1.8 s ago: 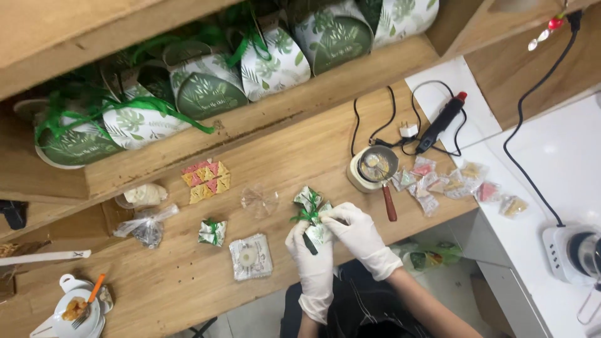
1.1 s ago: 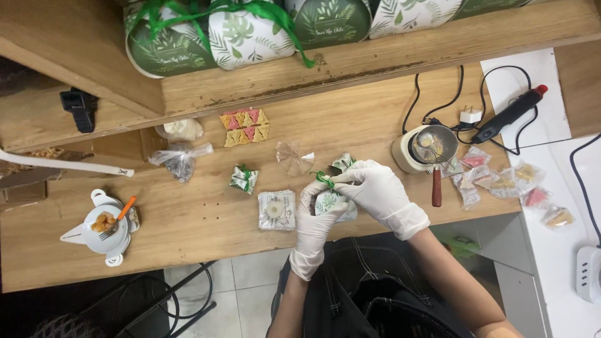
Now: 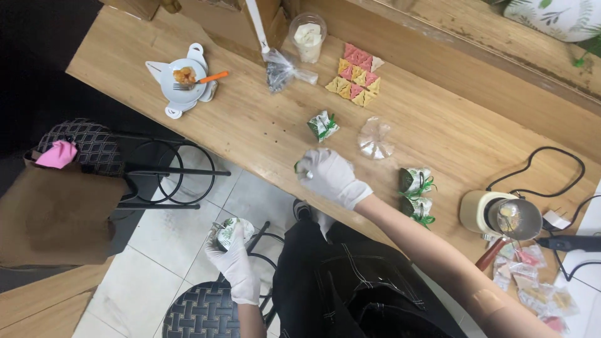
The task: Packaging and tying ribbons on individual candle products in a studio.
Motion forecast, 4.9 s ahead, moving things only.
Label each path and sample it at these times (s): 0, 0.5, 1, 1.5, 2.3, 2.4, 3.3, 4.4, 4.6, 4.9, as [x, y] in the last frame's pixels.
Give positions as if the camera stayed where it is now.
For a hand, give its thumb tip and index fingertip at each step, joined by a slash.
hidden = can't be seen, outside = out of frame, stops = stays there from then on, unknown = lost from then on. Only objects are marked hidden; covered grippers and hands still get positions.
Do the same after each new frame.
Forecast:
small leaf-print gift box: [231, 234] [283, 209] [373, 207] [392, 206] [392, 186] [394, 187] [380, 186] [390, 189] stops
green ribbon: [298, 167] [288, 144] stops
left hand: [241, 226]/[219, 228] [298, 211]/[269, 195] [383, 216]/[370, 188] [384, 210]/[381, 200] [392, 212]/[395, 177] [391, 214]/[394, 181] [375, 189]/[373, 185] [374, 193]/[385, 171] [389, 202]/[392, 169] [388, 199]/[395, 179]
right hand: [305, 175]/[306, 171] [308, 131]/[308, 121] [378, 209]/[382, 202] [388, 210]/[393, 206] [399, 204]/[398, 204] [399, 204]/[404, 196] [385, 191]/[388, 188] [393, 201]/[408, 181] [404, 200]/[409, 182] [403, 197]/[408, 182]

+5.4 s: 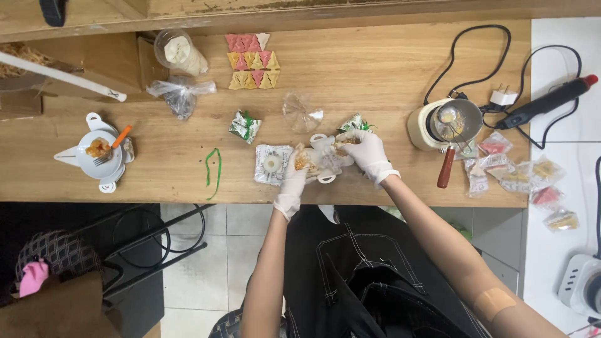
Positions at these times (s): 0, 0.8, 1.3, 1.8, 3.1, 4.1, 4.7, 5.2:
small leaf-print gift box: [325, 158] [325, 158] [325, 158] [325, 158] [321, 157] [320, 58] [346, 35] [346, 35]
clump of brown shredded paper: [303, 161] [229, 172] hidden hidden hidden hidden hidden hidden
small candle in clear packet: [346, 142] [224, 178] [190, 157] [327, 179] [544, 177] [538, 127] stops
left hand: [308, 166]/[305, 151] [227, 165]/[233, 159] outside [66, 124]/[58, 115] [299, 170]/[308, 147] [313, 45]/[306, 41] [349, 160]/[354, 126] [358, 170]/[357, 136]
right hand: [339, 147]/[338, 139] [240, 197]/[230, 179] [205, 173]/[207, 157] [335, 176]/[335, 172] [515, 175]/[540, 171] [490, 198]/[504, 189] [375, 167]/[387, 161] [391, 149]/[388, 145]

